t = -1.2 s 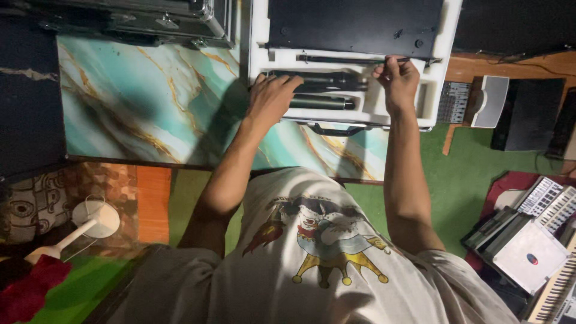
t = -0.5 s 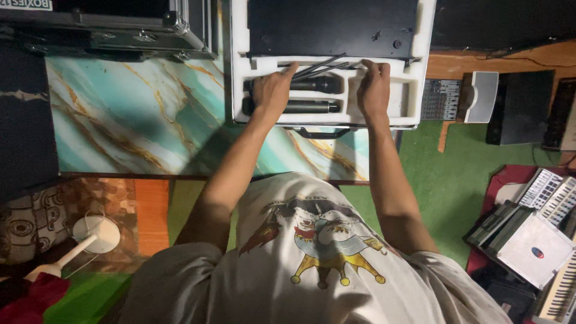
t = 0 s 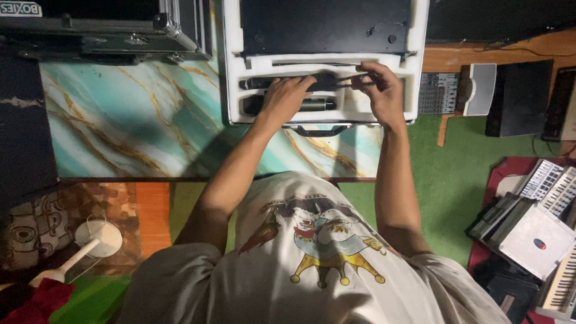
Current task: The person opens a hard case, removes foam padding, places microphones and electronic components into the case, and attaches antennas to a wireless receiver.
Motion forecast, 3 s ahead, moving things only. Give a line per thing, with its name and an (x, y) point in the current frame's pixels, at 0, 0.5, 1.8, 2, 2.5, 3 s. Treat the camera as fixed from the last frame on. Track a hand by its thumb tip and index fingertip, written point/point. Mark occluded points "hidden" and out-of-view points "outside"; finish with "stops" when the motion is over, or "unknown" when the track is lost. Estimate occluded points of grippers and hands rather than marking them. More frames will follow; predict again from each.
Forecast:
thin black antennas: (337, 77) (331, 64) (333, 65) (324, 61) stops
left hand: (310, 91)/(313, 80) (279, 78)/(294, 62) (297, 78)/(304, 69) (293, 67)/(301, 58) (296, 77)/(299, 60) (307, 122)/(310, 103)
right hand: (365, 79)/(364, 66) (384, 59)/(383, 57) (369, 69)/(364, 67) (356, 59)/(353, 55) (366, 76)/(360, 60) (343, 123)/(341, 106)

